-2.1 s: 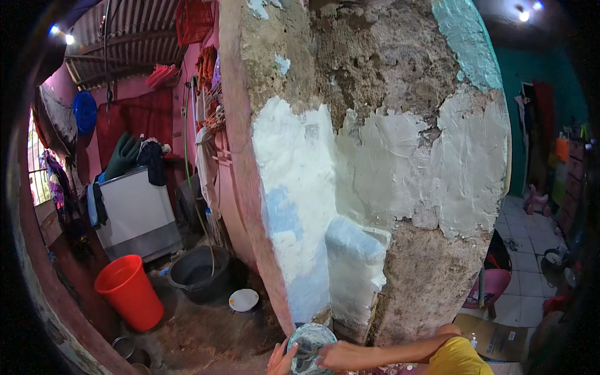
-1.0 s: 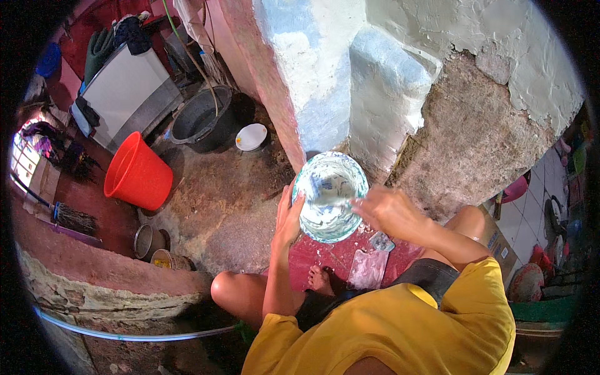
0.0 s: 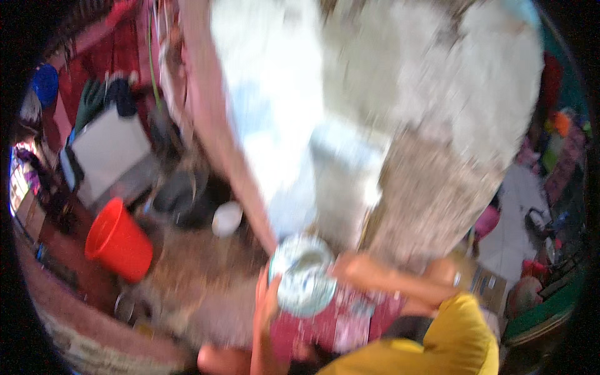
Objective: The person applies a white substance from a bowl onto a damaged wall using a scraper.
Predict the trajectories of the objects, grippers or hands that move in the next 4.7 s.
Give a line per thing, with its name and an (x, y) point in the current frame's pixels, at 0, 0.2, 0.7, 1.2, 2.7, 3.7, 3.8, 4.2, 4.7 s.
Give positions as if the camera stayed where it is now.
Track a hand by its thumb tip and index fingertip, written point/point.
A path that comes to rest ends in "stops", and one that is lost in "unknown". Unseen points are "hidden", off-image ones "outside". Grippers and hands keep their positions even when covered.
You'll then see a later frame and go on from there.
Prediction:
plaster-smeared bowl: (303, 276) (305, 268) (315, 270) (313, 276) (303, 269) (401, 255) (414, 256) (424, 253) (418, 241)
teal-handled scraper: (323, 271) (328, 259) (333, 254) (336, 266) (336, 295) (469, 236) (488, 228) (509, 164) (483, 62)
left hand: (277, 276)/(274, 264) (287, 271)/(281, 255) (295, 270)/(289, 251) (292, 277)/(287, 258) (287, 287)/(274, 269) (358, 249)/(372, 246) (371, 249)/(386, 246) (384, 243)/(398, 241) (376, 242)/(392, 233)
right hand: (335, 276)/(334, 271) (333, 265)/(330, 258) (341, 261)/(337, 253) (347, 275)/(344, 264) (351, 298)/(346, 294) (485, 259)/(483, 248) (504, 250)/(503, 243) (531, 188)/(529, 181) (508, 75)/(506, 81)

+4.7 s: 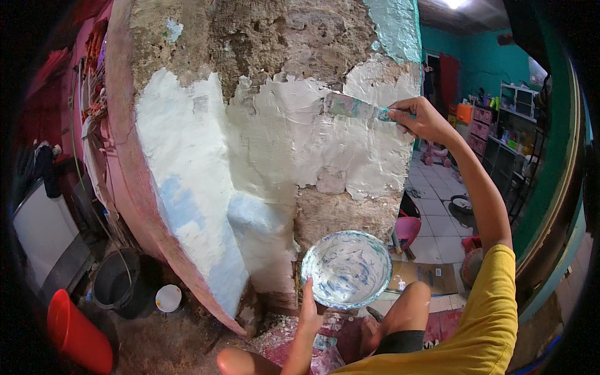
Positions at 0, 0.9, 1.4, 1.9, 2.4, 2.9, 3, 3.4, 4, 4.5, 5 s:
teal-handled scraper: (367, 111) (393, 89) (368, 99) (361, 92) (380, 77) (356, 86) (356, 79) (368, 51) (379, 73) (353, 85) (397, 64)
right hand: (391, 115)/(390, 119) (415, 89)/(423, 91) (389, 96)/(398, 93) (384, 86)/(390, 82) (399, 68)/(411, 65) (374, 76)/(389, 69) (371, 70)/(386, 64) (390, 47)/(400, 42) (401, 68)/(411, 59) (371, 73)/(380, 60) (422, 64)/(431, 67)

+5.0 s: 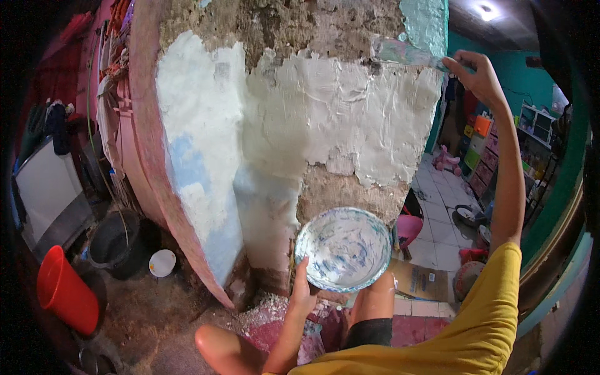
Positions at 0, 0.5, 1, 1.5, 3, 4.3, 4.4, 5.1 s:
plaster-smeared bowl: (343, 249) (285, 265) (272, 283) (268, 291) (280, 301) (269, 294) stops
teal-handled scraper: (420, 57) (333, 266) (333, 278) (351, 267) (296, 278) (294, 295) (293, 294) (304, 279)
left hand: (304, 258)/(318, 250) (245, 271)/(256, 263) (237, 286)/(246, 280) (239, 291)/(245, 287) (258, 285)/(255, 280) (251, 287)/(243, 278) stops
right hand: (445, 61)/(453, 66) (354, 267)/(352, 260) (352, 278)/(348, 271) (372, 269)/(368, 256) (324, 281)/(307, 275) (315, 300)/(301, 292) (315, 299)/(301, 291) (321, 286)/(310, 279)

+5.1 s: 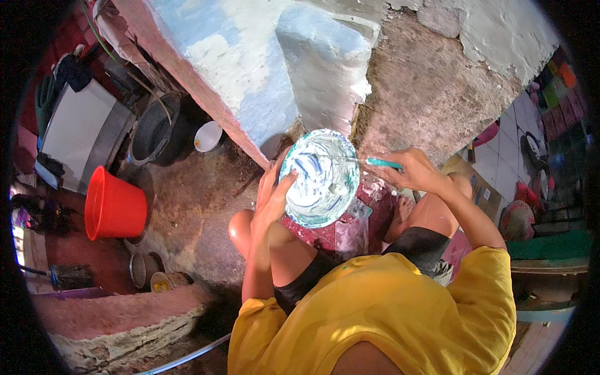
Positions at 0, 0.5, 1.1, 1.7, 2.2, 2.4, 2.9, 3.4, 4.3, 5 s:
plaster-smeared bowl: (319, 178) (318, 163) (315, 169) (316, 170) (321, 165) (322, 169) (319, 170) (326, 178) (323, 180) (315, 163)
teal-handled scraper: (367, 161) (352, 177) (354, 167) (338, 170) (328, 176) (328, 190) (339, 184) (355, 148) (338, 182) (369, 166)
left hand: (294, 172)/(289, 150) (285, 164)/(281, 146) (271, 171)/(279, 151) (270, 174)/(284, 163) (267, 165)/(286, 153) (266, 167)/(285, 155) (271, 168)/(286, 158) (289, 169)/(294, 155) (286, 166)/(295, 153) (286, 162)/(281, 138)
right hand: (386, 175)/(375, 163) (373, 193)/(362, 177) (378, 168)/(373, 158) (358, 180)/(352, 171) (349, 189)/(339, 174) (355, 201)/(340, 189) (362, 188)/(350, 177) (366, 151)/(365, 143) (359, 175)/(353, 164) (386, 176)/(381, 165)

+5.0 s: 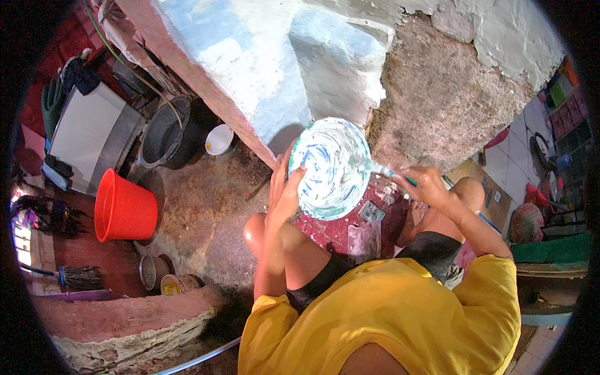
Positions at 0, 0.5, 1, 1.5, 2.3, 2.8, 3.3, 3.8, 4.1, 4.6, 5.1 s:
plaster-smeared bowl: (329, 169) (333, 164) (336, 171) (421, 112) (452, 91) stops
teal-handled scraper: (382, 171) (360, 205) (374, 200) (540, 41) hidden hidden hidden hidden hidden hidden hidden
left hand: (300, 168)/(295, 144) (311, 174)/(297, 150) (300, 178)/(304, 166) (347, 88)/(378, 85) (373, 54)/(405, 59) unknown
right hand: (399, 180)/(394, 169) (374, 210)/(371, 209) (394, 214)/(386, 204) (567, 85)/(555, 67) unknown

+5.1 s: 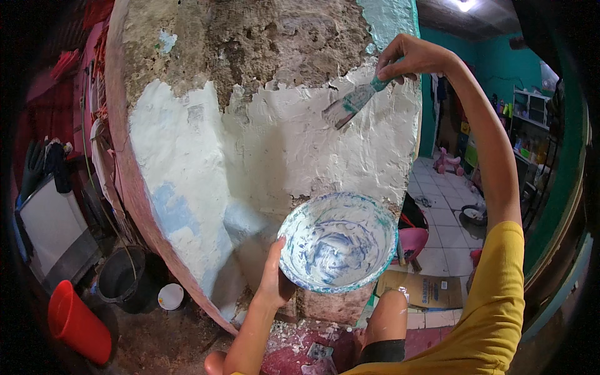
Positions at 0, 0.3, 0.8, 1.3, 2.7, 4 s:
teal-handled scraper: (359, 97) (361, 89) (375, 60) (364, 74) (341, 120) (363, 60)
right hand: (380, 76)/(381, 74) (382, 72)/(382, 71) (397, 46)/(396, 45) (385, 59)/(389, 59) (350, 94)/(354, 85) (379, 34)/(386, 33)

